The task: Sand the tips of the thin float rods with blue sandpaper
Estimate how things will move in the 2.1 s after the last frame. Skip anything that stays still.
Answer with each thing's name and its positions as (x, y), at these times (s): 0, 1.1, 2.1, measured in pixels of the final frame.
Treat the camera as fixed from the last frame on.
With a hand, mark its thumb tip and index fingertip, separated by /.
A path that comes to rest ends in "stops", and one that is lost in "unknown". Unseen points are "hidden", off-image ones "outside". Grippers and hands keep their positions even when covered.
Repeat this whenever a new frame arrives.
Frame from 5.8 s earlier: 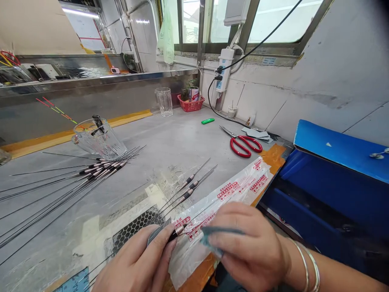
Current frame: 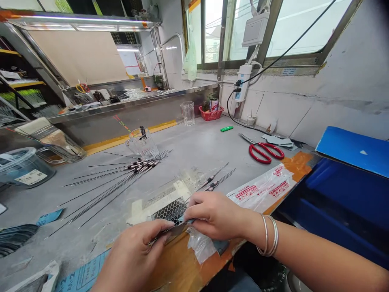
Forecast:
thin float rod with black body: (173, 227) (200, 213) (195, 213)
dark gray-blue sandpaper piece: (170, 233) hidden (186, 220)
small blue sandpaper strip: (184, 219) (209, 210) (208, 209)
left hand: (166, 233)/(176, 229) (201, 213)/(209, 220) (194, 218)/(205, 217)
right hand: (194, 222)/(186, 223) (220, 208)/(217, 211) (217, 208)/(213, 211)

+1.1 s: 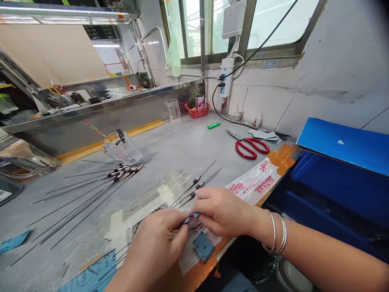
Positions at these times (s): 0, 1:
left hand: (182, 222)/(191, 229) (174, 229)/(186, 226)

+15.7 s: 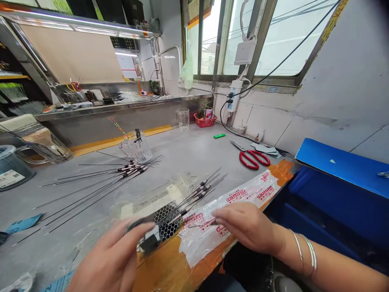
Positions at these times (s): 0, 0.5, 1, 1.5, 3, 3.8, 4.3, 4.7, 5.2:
dark gray-blue sandpaper piece: (142, 225) (172, 212) stops
small blue sandpaper strip: hidden (195, 203) (199, 210) (197, 212) (198, 211) stops
left hand: (134, 248)/(152, 229) (180, 220)/(181, 221) (182, 219)/(186, 220) (183, 219)/(189, 214) (183, 220)/(189, 214) (181, 221)/(188, 213) (183, 221)/(189, 214) stops
right hand: (221, 223)/(210, 217) (197, 203)/(195, 203) (201, 212)/(198, 213) (202, 211)/(201, 215) (201, 210)/(203, 216) (204, 208)/(203, 214) (203, 209)/(204, 216) (203, 209)/(201, 215) (206, 208)/(203, 213)

